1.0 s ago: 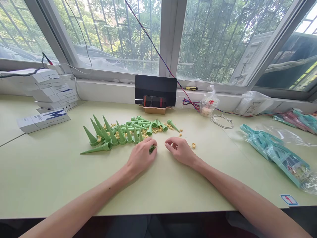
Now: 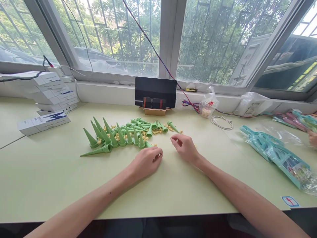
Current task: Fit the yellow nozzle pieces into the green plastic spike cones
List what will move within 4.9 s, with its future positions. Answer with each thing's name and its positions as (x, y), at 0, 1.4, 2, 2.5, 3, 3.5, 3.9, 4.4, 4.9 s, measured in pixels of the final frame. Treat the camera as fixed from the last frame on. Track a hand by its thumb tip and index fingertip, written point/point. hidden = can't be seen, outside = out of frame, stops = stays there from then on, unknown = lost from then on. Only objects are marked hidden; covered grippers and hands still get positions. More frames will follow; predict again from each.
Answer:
green plastic spike cone: (172, 126) (172, 126) (172, 126) (177, 133) (173, 138) (174, 131) (164, 139) stops
left hand: (160, 155)/(160, 161) (160, 152)/(164, 154) (167, 126)/(169, 120) (172, 131)/(173, 129) (169, 137)/(170, 135) (169, 133)/(172, 137) (170, 141)/(164, 145) (170, 139)/(166, 141) (175, 148)/(170, 140)
right hand: (173, 140)/(171, 142) (179, 132)/(178, 138) (166, 148)/(178, 155) (165, 148)/(177, 156) (166, 146)/(177, 155) (185, 135)/(186, 148) (186, 131)/(186, 139) (179, 136)/(177, 134) (175, 142)/(169, 141)

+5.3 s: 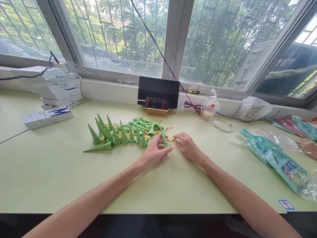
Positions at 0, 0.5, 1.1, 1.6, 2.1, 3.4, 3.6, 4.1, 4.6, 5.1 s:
left hand: (175, 147)/(169, 140) (175, 147)/(170, 139) (175, 145)/(166, 143) (175, 147)/(166, 145) (175, 148)/(165, 146) (174, 146)/(165, 143) stops

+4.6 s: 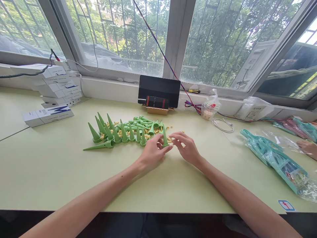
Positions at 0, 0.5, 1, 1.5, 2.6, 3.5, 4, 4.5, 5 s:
left hand: (173, 145)/(167, 141) (173, 146)/(167, 141) (173, 146)/(167, 141) (172, 145)/(168, 138) (170, 141)/(167, 136) (169, 143)/(168, 141) (170, 141)/(167, 140) stops

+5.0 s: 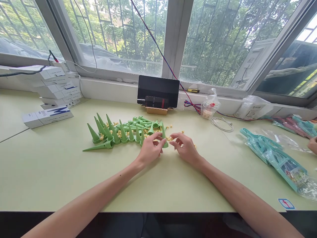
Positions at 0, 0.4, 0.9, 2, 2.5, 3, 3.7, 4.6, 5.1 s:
small yellow nozzle piece: (168, 140) hidden hidden (171, 148) stops
left hand: (167, 139)/(164, 137) (169, 143)/(169, 139) (171, 147)/(172, 140) (171, 150)/(172, 140) (172, 147)/(169, 140) (173, 148)/(173, 139) (173, 148)/(172, 141) stops

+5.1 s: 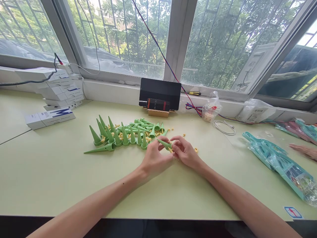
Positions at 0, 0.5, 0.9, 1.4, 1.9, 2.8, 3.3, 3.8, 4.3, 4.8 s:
green plastic spike cone: (165, 143) (165, 144) (166, 143) (167, 142) (176, 137) (175, 140) (176, 142) (177, 139) (174, 143) (174, 143)
small yellow nozzle piece: (171, 151) (171, 151) (171, 150) (172, 150) (171, 142) (169, 142) (170, 145) (172, 141) (169, 143) (170, 145)
left hand: (174, 153)/(171, 144) (174, 153)/(171, 144) (175, 151)/(171, 143) (175, 154)/(172, 140) (171, 142)/(168, 143) (172, 145)/(169, 146) (172, 147)/(172, 148) (171, 142)/(169, 148) (171, 142)/(167, 152) (172, 145)/(169, 153)
right hand: (172, 146)/(170, 143) (172, 146)/(170, 142) (174, 142)/(171, 140) (173, 142)/(170, 141) (175, 141)/(173, 141) (174, 141)/(174, 146) (175, 140)/(177, 148) (178, 138)/(176, 143) (174, 142)/(176, 149) (173, 142)/(177, 151)

